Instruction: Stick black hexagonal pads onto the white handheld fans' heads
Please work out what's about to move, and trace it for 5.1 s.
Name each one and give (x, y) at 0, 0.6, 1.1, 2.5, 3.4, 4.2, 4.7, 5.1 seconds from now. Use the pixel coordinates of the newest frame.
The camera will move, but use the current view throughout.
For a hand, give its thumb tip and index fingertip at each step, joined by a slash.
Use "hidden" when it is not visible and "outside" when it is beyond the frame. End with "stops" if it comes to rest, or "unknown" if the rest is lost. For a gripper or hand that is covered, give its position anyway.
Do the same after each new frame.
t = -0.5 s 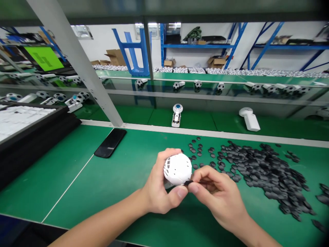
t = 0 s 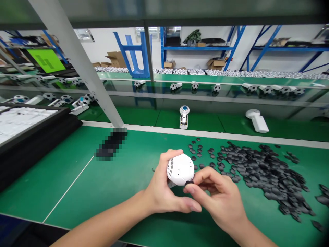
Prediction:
white handheld fan: (180, 169) (184, 172) (178, 156) (162, 144) (175, 155) (169, 150) stops
black hexagonal pad: (189, 183) (192, 185) (184, 162) hidden hidden hidden hidden hidden
black hexagonal pad: hidden hidden hidden (191, 157) (182, 165) hidden hidden hidden
left hand: (201, 216)/(183, 154) (205, 200)/(191, 157) (189, 169)/(179, 141) (173, 152)/(167, 138) (183, 176)/(181, 150) (176, 156)/(174, 147) (174, 154)/(172, 145) (176, 157)/(173, 147)
right hand: (186, 186)/(195, 190) (190, 185)/(203, 192) (204, 157)/(198, 166) (193, 156)/(190, 158) (182, 167)/(183, 169) (206, 158)/(201, 159) (216, 160)/(213, 160) (213, 167)/(209, 164)

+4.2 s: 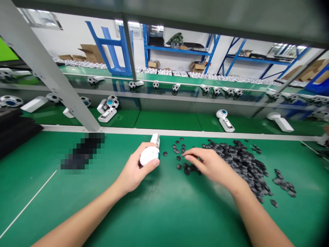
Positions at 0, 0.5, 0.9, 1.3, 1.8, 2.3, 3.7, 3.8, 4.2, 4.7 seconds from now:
white handheld fan: (151, 154) (149, 154) (150, 155) (153, 156) (152, 153) (151, 151) (162, 161) (165, 162) (154, 154) (157, 156)
left hand: (158, 159)/(156, 150) (157, 158)/(154, 148) (159, 160)/(155, 150) (162, 163)/(158, 151) (160, 159)/(156, 147) (160, 159)/(155, 146) (173, 183)/(171, 169) (174, 182)/(173, 168) (157, 161)/(158, 159) (161, 165)/(162, 160)
right hand: (188, 158)/(183, 159) (198, 159)/(195, 158) (195, 165)/(192, 163) (197, 160)/(195, 163) (195, 167)/(194, 171) (197, 171)/(197, 176) (167, 176)/(173, 182) (170, 173)/(174, 181) (192, 168)/(190, 169) (195, 166)/(191, 165)

